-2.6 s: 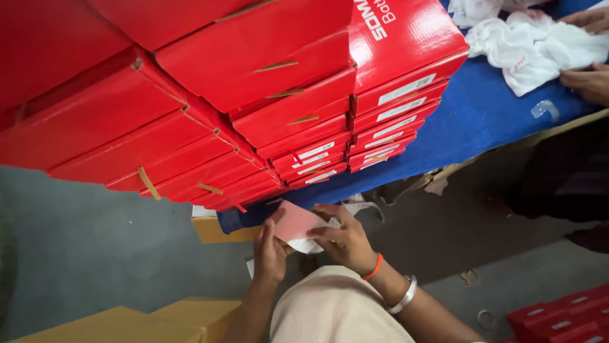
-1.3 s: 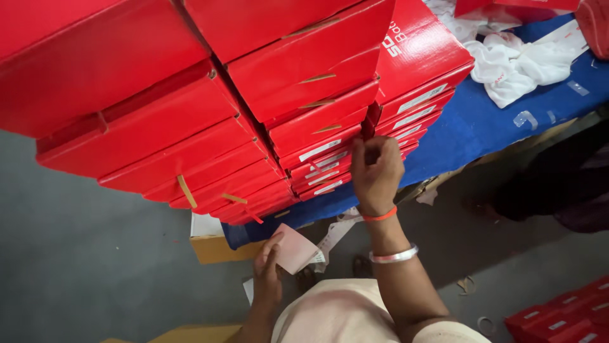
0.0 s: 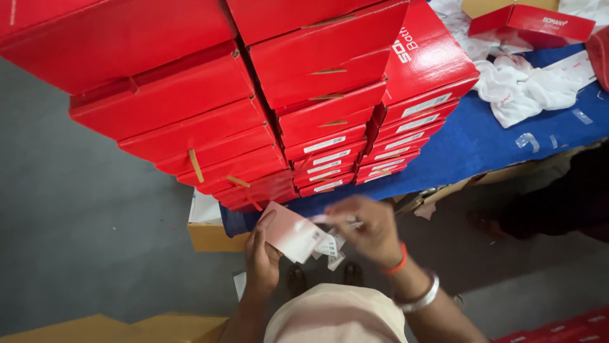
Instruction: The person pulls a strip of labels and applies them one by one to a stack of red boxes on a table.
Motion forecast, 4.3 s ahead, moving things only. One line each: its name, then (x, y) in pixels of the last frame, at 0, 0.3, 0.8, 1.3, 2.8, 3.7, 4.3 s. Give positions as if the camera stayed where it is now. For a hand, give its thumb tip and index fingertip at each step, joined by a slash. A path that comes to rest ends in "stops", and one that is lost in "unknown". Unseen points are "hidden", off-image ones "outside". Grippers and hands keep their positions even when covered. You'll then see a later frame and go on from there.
white QR label: (328, 220) (334, 159) (337, 126) (340, 120) (318, 141) stops
left hand: (257, 227)/(275, 212) (263, 227)/(278, 214) (268, 226)/(277, 220) (267, 231)/(279, 219) (276, 233)/(295, 219) (265, 235)/(280, 214) (272, 237)/(281, 213)
right hand: (329, 220)/(328, 214) (342, 154)/(350, 149) (336, 129)/(343, 127) (338, 124)/(343, 122) (314, 241)/(312, 229) (324, 119)/(338, 115) (310, 134)/(311, 128)

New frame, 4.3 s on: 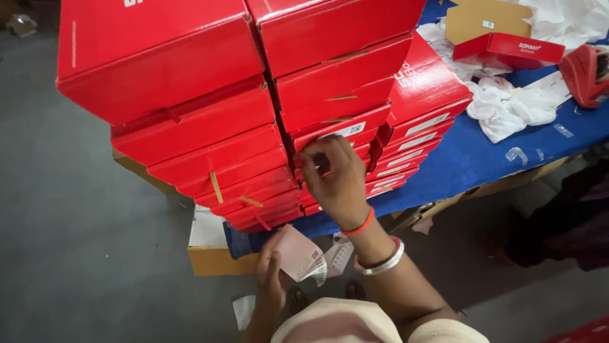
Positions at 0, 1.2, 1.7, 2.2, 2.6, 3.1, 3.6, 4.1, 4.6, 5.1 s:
white QR label: hidden (318, 246) (327, 125) (329, 103) (335, 94) (319, 117) stops
left hand: (275, 254)/(284, 232) (267, 245)/(282, 231) (276, 247)/(288, 234) (278, 247)/(288, 234) (282, 248)/(291, 236) (293, 257)/(288, 232) (300, 264)/(297, 239) (293, 259)/(292, 241) (286, 251)/(299, 243) (285, 252)/(277, 226)
right hand: (311, 155)/(312, 150) (338, 242)/(340, 233) (333, 127)/(347, 121) (331, 106)/(360, 101) (327, 114)/(329, 112) (388, 126)/(392, 112) (270, 191)/(308, 128) (304, 232)/(308, 191) (317, 271)/(316, 231) (321, 264)/(317, 255)

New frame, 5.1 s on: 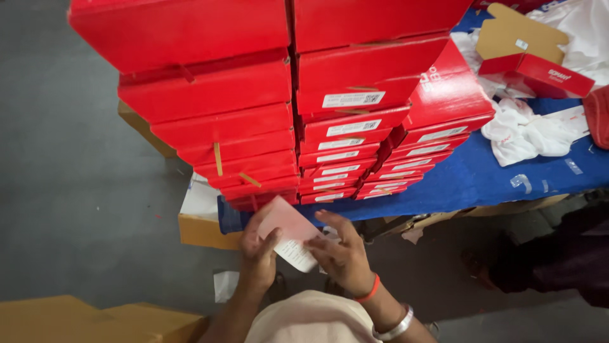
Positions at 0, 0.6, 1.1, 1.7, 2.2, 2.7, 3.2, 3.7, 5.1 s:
strip of labels on pink backing: (290, 233) (299, 234) (299, 235) (297, 232) (300, 238) (289, 233) (292, 237) (292, 236) (278, 248)
white QR label: hidden (383, 86) (390, 62) (364, 70) stops
white QR label: hidden hidden hidden hidden hidden (346, 196) (395, 19) (393, 22) (408, 13)
left hand: (277, 232)/(273, 205) (292, 239)/(287, 219) (292, 241)/(288, 220) (295, 249)/(290, 224) (285, 236)/(301, 235) (268, 230)/(279, 217) (276, 236)/(284, 220) (276, 236)/(285, 221) (274, 245)/(276, 233)
right hand: (312, 249)/(310, 240) (392, 85)/(407, 83) (397, 59)/(429, 63) (382, 94)/(379, 90) (310, 254)/(311, 236) (370, 192)/(378, 189) (396, 11)/(419, 18) (387, 8)/(415, 36) (294, 276)/(285, 231)

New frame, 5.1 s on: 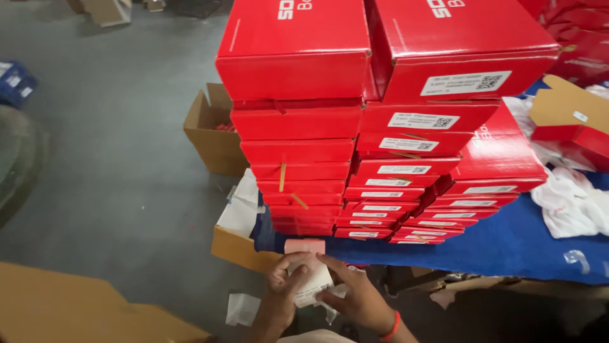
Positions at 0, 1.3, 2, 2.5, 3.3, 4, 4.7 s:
strip of labels on pink backing: (308, 272) (268, 279) (259, 276) (257, 273) (254, 275) (261, 271) (258, 266)
white QR label: hidden (390, 145) (278, 103) (295, 84) (257, 98) stops
left hand: (305, 268)/(308, 257) (251, 272)/(262, 254) (246, 268)/(260, 252) (244, 266)/(257, 251) (247, 272)/(259, 255) (242, 260)/(264, 261) (228, 258)/(257, 247)
right hand: (319, 302)/(318, 256) (371, 137)/(399, 130) (282, 98)/(294, 103) (312, 88)/(341, 92) (175, 117)/(182, 109) (264, 294)/(270, 268) (278, 264)/(293, 245)

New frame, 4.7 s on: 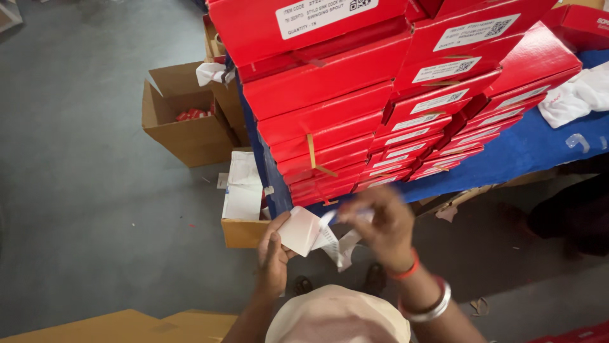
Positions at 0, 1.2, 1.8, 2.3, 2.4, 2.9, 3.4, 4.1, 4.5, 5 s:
strip of labels on pink backing: (302, 232) (306, 236) (301, 231) (298, 233) (297, 229) (300, 237) (296, 240) (292, 218) (289, 231) (292, 238)
white QR label: (341, 216) (347, 105) stops
white QR label: hidden hidden hidden (350, 233) (353, 184) (355, 94) (359, 71) stops
white QR label: hidden hidden hidden hidden hidden hidden hidden hidden (330, 199) (349, 144)
left hand: (273, 235)/(289, 215) (298, 241)/(292, 219) (283, 229)/(301, 224) (269, 227)/(287, 211) (276, 227)/(290, 212) (284, 238)/(292, 222) (296, 246)/(290, 224) (275, 226)/(299, 220) (258, 227)/(278, 210) (265, 234)/(280, 220)
right hand: (341, 217)/(352, 194) (291, 150)/(297, 147) (315, 249)/(310, 229) (334, 239)/(332, 231) (359, 193)/(378, 168) (341, 92)/(369, 94) (289, 136)/(288, 124) (317, 246)/(314, 234) (340, 200)/(347, 193) (345, 144)/(353, 140)

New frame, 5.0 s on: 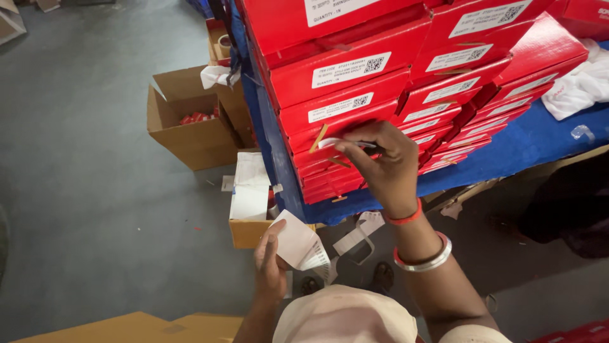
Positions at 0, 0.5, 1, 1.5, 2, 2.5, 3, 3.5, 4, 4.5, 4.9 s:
strip of labels on pink backing: (296, 240) (293, 243) (288, 242) (300, 233) (300, 237) (296, 240) (288, 239) (297, 231) (284, 233) (285, 239) (286, 240)
white QR label: (343, 143) (339, 127) stops
white QR label: hidden hidden hidden hidden (344, 160) (343, 141) stops
white QR label: hidden hidden hidden hidden hidden hidden hidden hidden (334, 202) (335, 181) (330, 196)
left hand: (269, 237)/(284, 223) (271, 241)/(282, 227) (278, 241)/(282, 234) (262, 229)/(284, 216) (270, 232)/(285, 221) (271, 237)/(282, 225) (285, 242)/(279, 223) (271, 232)/(293, 223) (261, 231)/(271, 216) (265, 235)/(272, 223) (269, 238)/(273, 224)
right hand: (340, 144)/(348, 140) (347, 127)/(356, 126) (305, 266)/(295, 231) (323, 253)/(319, 245) (346, 168)/(353, 159) (377, 132)/(398, 137) (288, 218)/(288, 195) (315, 251)/(308, 239) (333, 205)/(341, 197) (335, 184)/(339, 181) (328, 200)/(338, 195)

